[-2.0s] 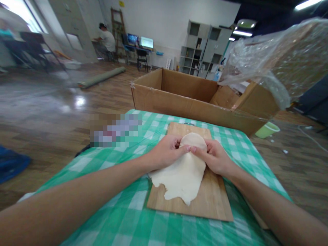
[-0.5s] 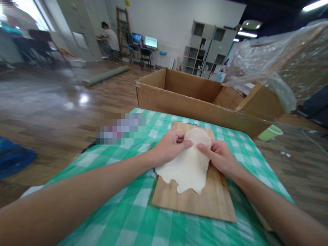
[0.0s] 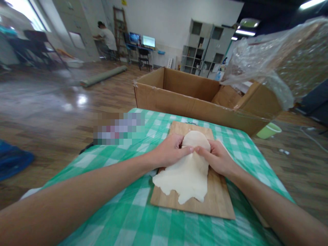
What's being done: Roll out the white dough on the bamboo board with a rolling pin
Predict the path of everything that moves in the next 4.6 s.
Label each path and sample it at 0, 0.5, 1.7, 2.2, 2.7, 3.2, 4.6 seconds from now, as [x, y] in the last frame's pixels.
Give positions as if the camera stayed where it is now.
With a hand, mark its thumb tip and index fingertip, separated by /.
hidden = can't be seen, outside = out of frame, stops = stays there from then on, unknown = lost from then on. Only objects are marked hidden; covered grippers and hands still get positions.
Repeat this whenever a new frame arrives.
white dough sheet: [188, 170] [189, 171] [188, 165] [189, 157] [189, 154] [192, 162] [192, 151]
left hand: [196, 150]/[192, 153] [199, 152]/[197, 155] [197, 150]/[190, 151] [194, 139]/[189, 148] [190, 135]/[184, 144] [198, 150]/[190, 155] [198, 142]/[194, 145]
right hand: [194, 149]/[194, 155] [195, 148]/[194, 154] [192, 149]/[192, 157] [197, 143]/[197, 154] [203, 139]/[206, 154] [194, 148]/[193, 156] [204, 139]/[200, 145]

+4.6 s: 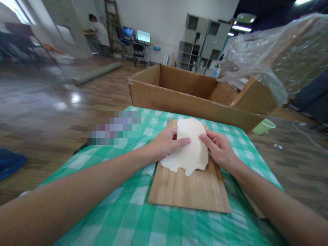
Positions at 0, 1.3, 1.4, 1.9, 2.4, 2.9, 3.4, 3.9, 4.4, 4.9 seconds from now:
left hand: [195, 140]/[191, 143] [195, 145]/[192, 146] [195, 145]/[191, 149] [191, 140]/[187, 148] [189, 133]/[187, 143] [192, 137]/[191, 143] [190, 134]/[191, 138] [195, 147]/[191, 147] [187, 132]/[185, 140] [197, 142]/[195, 145]
right hand: [200, 136]/[197, 142] [192, 146]/[191, 151] [193, 146]/[191, 149] [195, 143]/[192, 149] [198, 140]/[197, 148] [200, 136]/[195, 144] [203, 132]/[196, 137] [192, 146]/[189, 146] [195, 142]/[194, 151] [196, 141]/[196, 150]

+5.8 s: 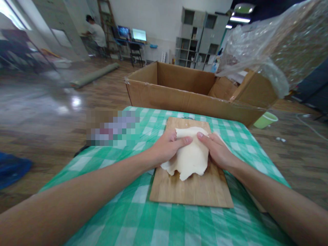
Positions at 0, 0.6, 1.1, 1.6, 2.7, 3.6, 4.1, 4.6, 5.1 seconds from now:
white dough sheet: [190, 152] [189, 148] [189, 148] [192, 148] [195, 145] [193, 145] [193, 145] [194, 143] [191, 141]
left hand: [195, 140]/[195, 144] [196, 140]/[193, 142] [195, 137]/[195, 138] [192, 131]/[194, 143] [198, 131]/[200, 136] [192, 131]/[191, 138] [189, 130]/[188, 139] [195, 133]/[192, 137] [190, 129]/[188, 133]
right hand: [196, 135]/[196, 154] [191, 142]/[191, 154] [194, 135]/[194, 150] [197, 130]/[192, 142] [198, 127]/[196, 134] [194, 132]/[191, 143] [188, 151]/[190, 157] [189, 139]/[183, 143] [188, 143]/[185, 149]

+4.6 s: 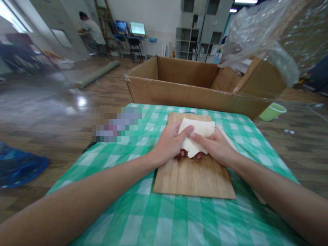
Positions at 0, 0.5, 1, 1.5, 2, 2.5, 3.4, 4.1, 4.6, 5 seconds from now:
white dough sheet: [195, 137] [192, 135] [189, 132] [188, 130] [192, 129] [199, 125] [185, 148] [188, 153] [189, 153] [189, 156]
left hand: [196, 127]/[193, 131] [191, 123]/[189, 128] [186, 120]/[183, 127] [181, 118]/[181, 126] [189, 122]/[188, 126] [199, 132]/[194, 127] [185, 117]/[187, 124] [188, 126]/[187, 128] [192, 132]/[189, 132] [193, 130]/[189, 138]
right hand: [190, 134]/[185, 137] [189, 137]/[186, 143] [190, 141]/[195, 152] [191, 140]/[197, 150] [201, 122]/[202, 138] [202, 126]/[199, 126] [210, 116]/[207, 122] [197, 127]/[197, 128] [197, 127]/[196, 127] [195, 129]/[193, 125]

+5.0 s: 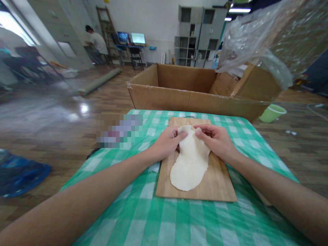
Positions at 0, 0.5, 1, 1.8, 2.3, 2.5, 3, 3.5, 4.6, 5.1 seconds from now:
white dough sheet: [190, 159] [190, 168] [183, 169] [183, 162] [184, 161] [183, 160] [184, 152] [186, 153] [192, 145] [192, 147]
left hand: [193, 133]/[189, 142] [197, 145]/[196, 149] [197, 147]/[193, 155] [187, 134]/[188, 138] [198, 146]/[197, 141] [194, 137]/[194, 142] [198, 143]/[195, 140] [198, 146]/[194, 145] [196, 146]/[195, 146] [196, 147]/[193, 150]
right hand: [195, 132]/[193, 129] [194, 136]/[191, 136] [193, 139]/[188, 139] [198, 138]/[190, 139] [197, 132]/[196, 135] [193, 135]/[194, 137] [197, 131]/[196, 141] [197, 130]/[203, 143] [196, 137]/[194, 134] [194, 143]/[192, 133]

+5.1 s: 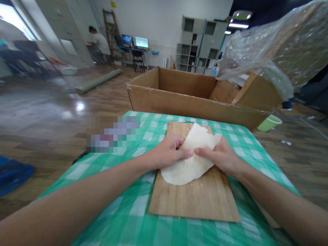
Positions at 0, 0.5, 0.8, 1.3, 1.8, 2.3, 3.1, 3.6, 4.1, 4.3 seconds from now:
white dough sheet: [192, 156] [208, 131] [184, 167] [185, 170] [188, 168] [181, 167] [179, 166] [182, 157] stops
left hand: [197, 156]/[193, 158] [181, 136]/[183, 134] [169, 136]/[179, 134] [176, 141]/[181, 138] [177, 139]/[181, 139] [170, 141]/[181, 139] [183, 141]/[181, 140] [182, 123]/[183, 127] [174, 121]/[177, 127] [175, 121]/[178, 127]
right hand: [195, 152]/[193, 140] [203, 144]/[202, 145] [205, 185]/[190, 179] [191, 161]/[197, 169] [202, 172]/[218, 175] [194, 174]/[214, 181] [193, 181]/[203, 169] [190, 172]/[188, 168] [196, 182]/[206, 188] [197, 180]/[207, 187]

